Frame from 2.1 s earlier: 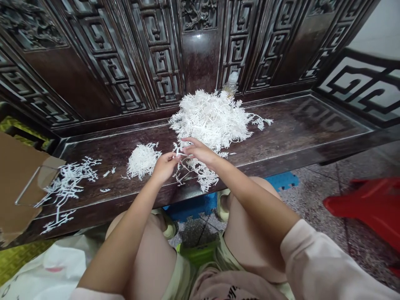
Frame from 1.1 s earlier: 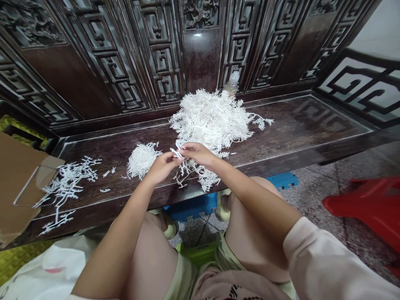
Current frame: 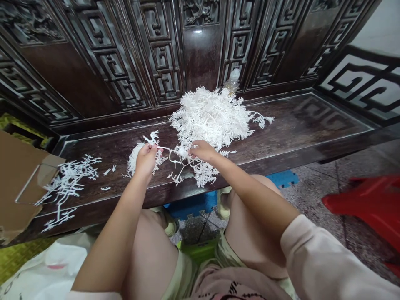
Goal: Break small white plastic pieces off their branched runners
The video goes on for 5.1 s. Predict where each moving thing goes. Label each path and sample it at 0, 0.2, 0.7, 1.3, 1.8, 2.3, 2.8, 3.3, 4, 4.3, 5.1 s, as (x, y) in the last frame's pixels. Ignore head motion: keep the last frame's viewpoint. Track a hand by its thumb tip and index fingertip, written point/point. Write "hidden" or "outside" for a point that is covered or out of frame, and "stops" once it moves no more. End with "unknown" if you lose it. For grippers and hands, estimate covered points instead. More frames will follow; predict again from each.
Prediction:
white branched plastic runner: (171, 159) (162, 155) (189, 168) (194, 165) (200, 158) (202, 158) (206, 158) (198, 166) (201, 167) (198, 167) (204, 175)
small white plastic sprig cluster: hidden hidden hidden (182, 152) (167, 143) (155, 150) (164, 139) (158, 149) hidden hidden hidden
left hand: (157, 145)/(158, 148) (149, 146)/(151, 150) (176, 153)/(175, 148) (179, 156)/(178, 155) (162, 146)/(158, 151) (139, 148)/(141, 149) (158, 138)/(159, 143) (175, 154)/(174, 158) (186, 155)/(185, 158) (180, 150)/(180, 154) (140, 142)/(142, 146)
right hand: (188, 151)/(189, 146) (188, 146)/(189, 143) (186, 144)/(189, 150) (198, 135)/(198, 137) (219, 129)/(216, 129) unknown

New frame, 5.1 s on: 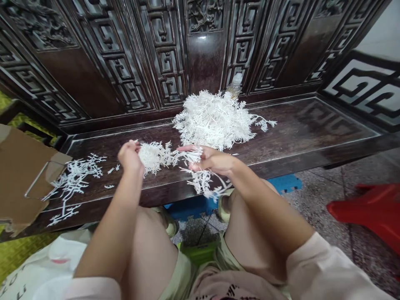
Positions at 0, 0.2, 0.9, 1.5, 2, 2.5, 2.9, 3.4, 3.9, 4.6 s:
white branched plastic runner: (205, 175) (200, 164) (201, 166) (201, 162) (200, 165) (200, 165) (199, 166) (204, 161) (201, 166) (197, 165)
left hand: (144, 142)/(146, 145) (160, 149)/(161, 150) (189, 153)/(187, 159) (164, 149)/(169, 152) (178, 157)/(183, 153) (185, 152)/(185, 156) (186, 153)/(183, 158) (165, 151)/(163, 151) (187, 150)/(187, 154) (181, 147)/(180, 154)
right hand: (189, 163)/(183, 150) (190, 155)/(191, 148) (188, 154)/(191, 151) (192, 147)/(196, 146) (190, 152)/(191, 151) (188, 154)/(190, 152) (186, 153)/(190, 151) (194, 150)/(198, 149) (188, 160)/(192, 161) (184, 151)/(185, 154)

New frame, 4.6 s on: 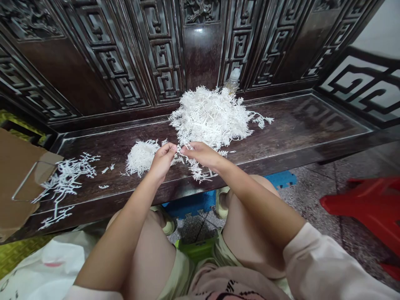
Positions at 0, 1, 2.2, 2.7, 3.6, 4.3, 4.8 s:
white branched plastic runner: (194, 164) (196, 163) (196, 162) (192, 152) (194, 159) (196, 159) (193, 156)
right hand: (181, 150)/(182, 153) (183, 153)/(184, 157) (183, 147)/(184, 152) (186, 144)/(190, 150) (182, 153)/(181, 156) (186, 150)/(185, 153) (184, 149)/(186, 151)

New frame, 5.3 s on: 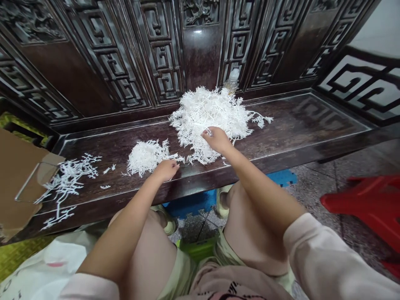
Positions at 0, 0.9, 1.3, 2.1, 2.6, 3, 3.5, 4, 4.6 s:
white branched plastic runner: (203, 148) (195, 160) (197, 160) (194, 164) (197, 164) (196, 164) (195, 165) (196, 161) (196, 160)
left hand: (179, 165)/(176, 172) (185, 151)/(184, 156) (186, 154)/(187, 154) (177, 150)/(176, 152) (185, 154)/(184, 151) (182, 152)/(180, 153) (178, 152)/(175, 147) (178, 153)/(178, 146) (182, 154)/(176, 145)
right hand: (203, 134)/(205, 137) (188, 148)/(185, 145) (185, 144)/(187, 145) (185, 155)/(191, 146) (187, 153)/(191, 148) (187, 152)/(190, 147) (185, 154)/(191, 147) (187, 148)/(191, 143) (187, 149)/(193, 143)

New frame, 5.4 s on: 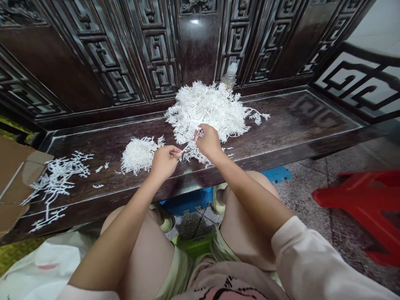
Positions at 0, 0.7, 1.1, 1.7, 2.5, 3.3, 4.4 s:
white branched plastic runner: (196, 150) (196, 154) (194, 160) (195, 154) (194, 157) (201, 151) (195, 160)
left hand: (181, 153)/(182, 153) (174, 154)/(175, 152) (180, 151)/(180, 146) (186, 154)/(181, 158) (174, 152)/(176, 153) (193, 156)/(192, 162) (178, 151)/(181, 147)
right hand: (199, 139)/(194, 137) (188, 144)/(192, 138) (185, 144)/(189, 141) (188, 139)/(193, 136) (187, 141)/(193, 137) (201, 134)/(201, 130) (188, 141)/(189, 139)

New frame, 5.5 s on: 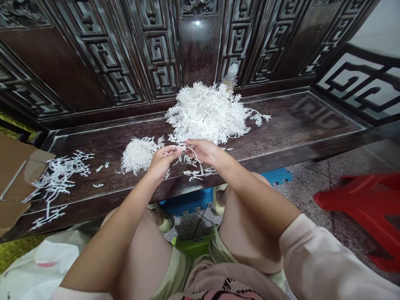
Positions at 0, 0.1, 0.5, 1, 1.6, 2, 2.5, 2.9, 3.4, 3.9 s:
white branched plastic runner: (194, 160) (195, 160) (195, 149) (195, 150) (197, 155) (196, 154) (212, 148) (201, 154) (195, 160) (195, 159)
left hand: (184, 150)/(181, 151) (184, 151)/(181, 152) (187, 155)/(181, 157) (188, 157)/(181, 158) (187, 152)/(186, 157) (188, 152)/(183, 159) (187, 155)/(186, 161) (173, 166)/(171, 169) (187, 158)/(183, 155) (184, 153)/(183, 155)
right hand: (185, 142)/(186, 140) (185, 143)/(187, 141) (192, 138)/(190, 136) (192, 137)/(192, 138) (191, 139)/(192, 137) (191, 138)/(192, 139) (209, 131)/(210, 128) (191, 141)/(198, 137) (183, 141)/(187, 141) (186, 138)/(193, 137)

